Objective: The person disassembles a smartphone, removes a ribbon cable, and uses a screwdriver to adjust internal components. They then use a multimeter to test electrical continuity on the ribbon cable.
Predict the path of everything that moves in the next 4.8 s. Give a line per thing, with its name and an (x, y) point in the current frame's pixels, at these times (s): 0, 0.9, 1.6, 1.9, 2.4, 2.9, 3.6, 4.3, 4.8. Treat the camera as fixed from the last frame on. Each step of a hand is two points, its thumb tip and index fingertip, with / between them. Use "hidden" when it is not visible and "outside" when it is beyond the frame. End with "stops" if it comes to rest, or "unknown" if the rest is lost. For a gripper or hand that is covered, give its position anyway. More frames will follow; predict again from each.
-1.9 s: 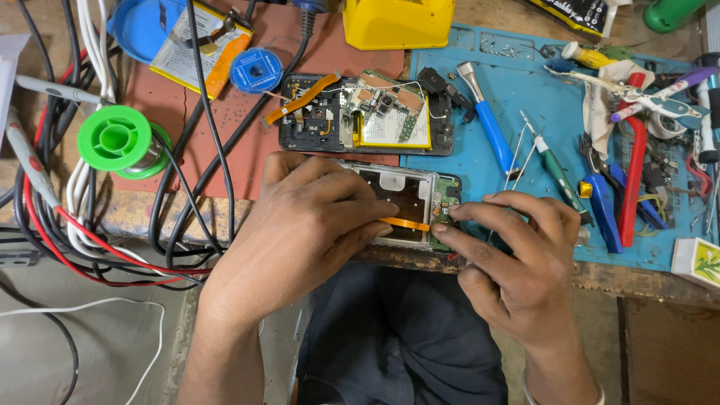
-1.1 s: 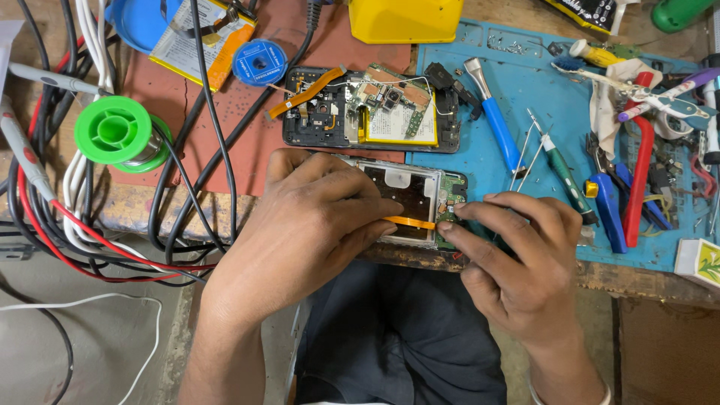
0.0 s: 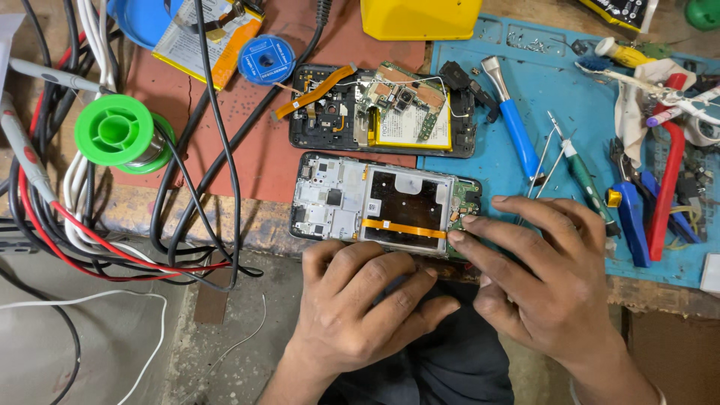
bent orange ribbon cable: (316, 93) (316, 93) (322, 91) (330, 85) (334, 92) (335, 91) (410, 198) (423, 189) (423, 188)
left hand: (448, 303)/(429, 277) (453, 283)/(438, 255) (289, 128)/(278, 103) (296, 121)/(283, 91) (291, 108)/(282, 99) (311, 115)/(303, 97) (362, 210)/(401, 180) (375, 200)/(417, 168) (379, 202)/(418, 170)
right hand: (476, 276)/(459, 239) (479, 275)/(459, 240) (495, 270)/(484, 224) (526, 263)/(520, 211) (532, 259)/(522, 212) (531, 262)/(519, 214) (517, 248)/(519, 214) (504, 250)/(502, 204) (494, 256)/(472, 194)

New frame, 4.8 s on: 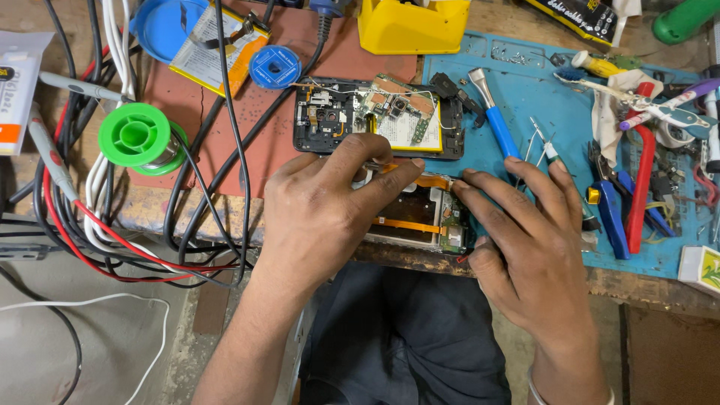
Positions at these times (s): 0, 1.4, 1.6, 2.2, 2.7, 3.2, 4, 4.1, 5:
bent orange ribbon cable: (420, 180) (403, 185) (404, 185) (405, 186) stops
left hand: (380, 192)/(414, 162) (346, 189)/(351, 149) (325, 196)/(338, 158) (328, 201)/(342, 170) (324, 200)/(341, 171) (325, 199)/(342, 174) (337, 191)/(343, 169) (339, 189)/(343, 167) (424, 81)/(422, 78)
right hand: (485, 243)/(462, 186) (474, 228)/(455, 190) (475, 229)/(454, 189) (469, 226)/(454, 194) (470, 226)/(466, 180) (472, 229)/(457, 186) (511, 206)/(523, 175) stops

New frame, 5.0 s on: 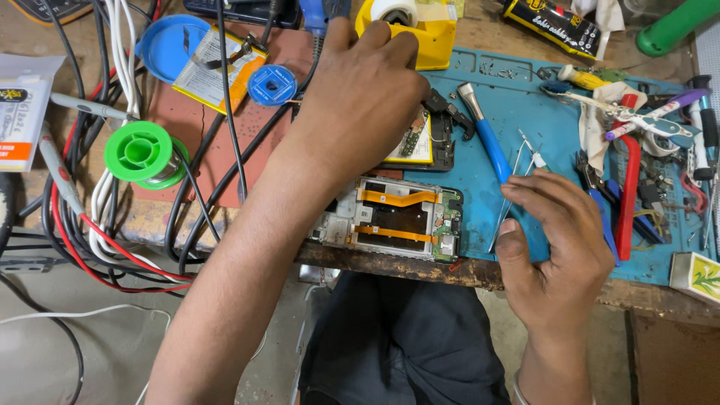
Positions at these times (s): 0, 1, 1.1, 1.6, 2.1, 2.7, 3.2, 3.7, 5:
thin white antenna wire: hidden hidden (479, 132) (482, 135) (529, 139) (493, 167) (496, 185) (498, 164) (633, 134)
left hand: (413, 98)/(411, 96) (427, 110)/(426, 101) (437, 123)/(447, 105) (450, 141)/(473, 116) (463, 137)/(470, 117) (471, 179)/(467, 158) (474, 199)/(471, 177) (478, 172)/(470, 153) (404, 37)/(395, 35)
right hand: (502, 216)/(513, 190) (503, 215)/(517, 188) (507, 211)/(527, 178) (479, 155)/(495, 133) (582, 167)/(587, 167) (531, 193)/(544, 186) (510, 186)/(526, 181) (507, 191)/(521, 186) (563, 229)/(582, 210)

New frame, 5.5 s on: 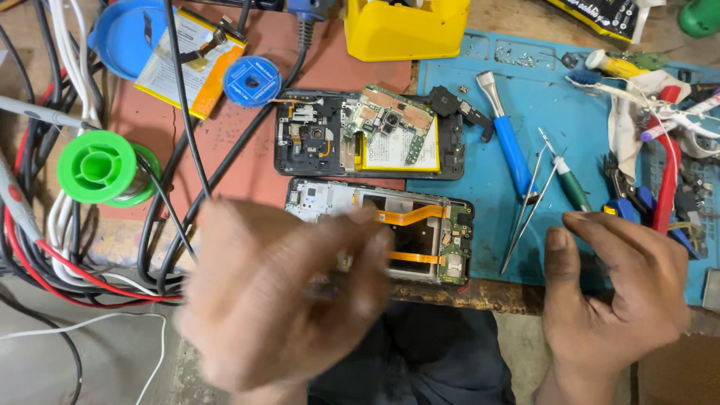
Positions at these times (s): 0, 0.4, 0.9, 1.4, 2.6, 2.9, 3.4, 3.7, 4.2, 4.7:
green phone motherboard: (390, 119) (390, 119) (403, 138) hidden (383, 134) stops
black speaker module: (459, 109) (459, 109) (459, 109) (472, 126) (501, 335) (495, 326) (501, 326) (504, 325) (475, 293) (478, 277)
left hand: (365, 220)/(347, 220) (384, 202)/(329, 153) (408, 171)/(388, 84) (428, 118)/(472, 78) (469, 337)/(464, 346) (442, 322)/(427, 318) (448, 322)/(428, 289) (449, 324)/(432, 293) (429, 309)/(414, 291) (425, 304)/(412, 290)
right hand: (564, 251)/(573, 238) (560, 248)/(569, 232) (562, 250)/(572, 240) (565, 254)/(575, 244) (521, 330)/(565, 285) (518, 327)/(553, 301) (521, 333)/(566, 325) (525, 332)/(570, 320) (444, 307)/(546, 262) (438, 342)/(500, 247)

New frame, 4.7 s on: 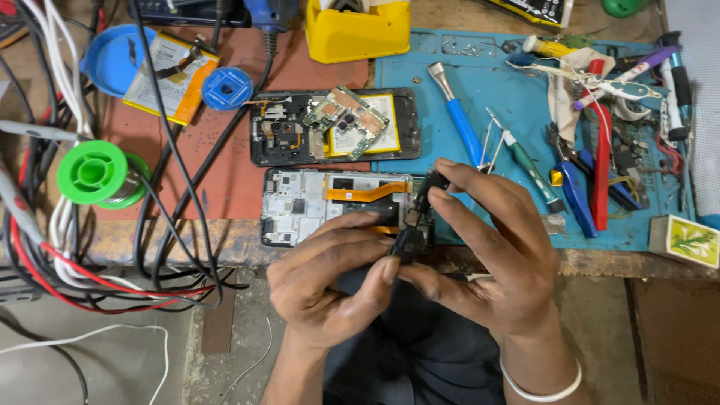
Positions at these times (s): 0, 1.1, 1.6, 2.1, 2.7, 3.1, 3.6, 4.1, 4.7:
left hand: (389, 256)/(378, 246) (399, 270)/(384, 247) (396, 264)/(383, 247) (386, 274)/(401, 237) (413, 276)/(407, 233) (414, 271)/(408, 235) (415, 266)/(408, 238) (417, 271)/(408, 237) (417, 273)/(412, 247)
right hand: (400, 283)/(440, 193) (420, 266)/(429, 202) (415, 263)/(421, 202) (448, 257)/(431, 230) (438, 260)/(430, 240) (446, 234)/(425, 191) (447, 235)/(420, 198) (460, 224)/(453, 178) (505, 206)/(498, 187)

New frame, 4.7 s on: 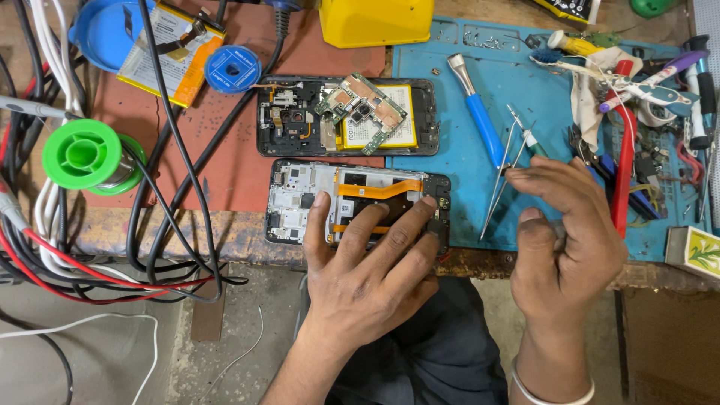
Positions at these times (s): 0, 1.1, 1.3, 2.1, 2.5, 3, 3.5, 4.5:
green precision screwdriver: (537, 151) (537, 151) (537, 151) (605, 164) (665, 164) (681, 166) (655, 114) (645, 153)
right hand: (530, 201)/(523, 181) (474, 231)/(485, 215) (461, 239)/(462, 210) (599, 182)/(627, 172) (661, 181)/(692, 153) (624, 198)/outside (608, 159)/outside (609, 188)/outside

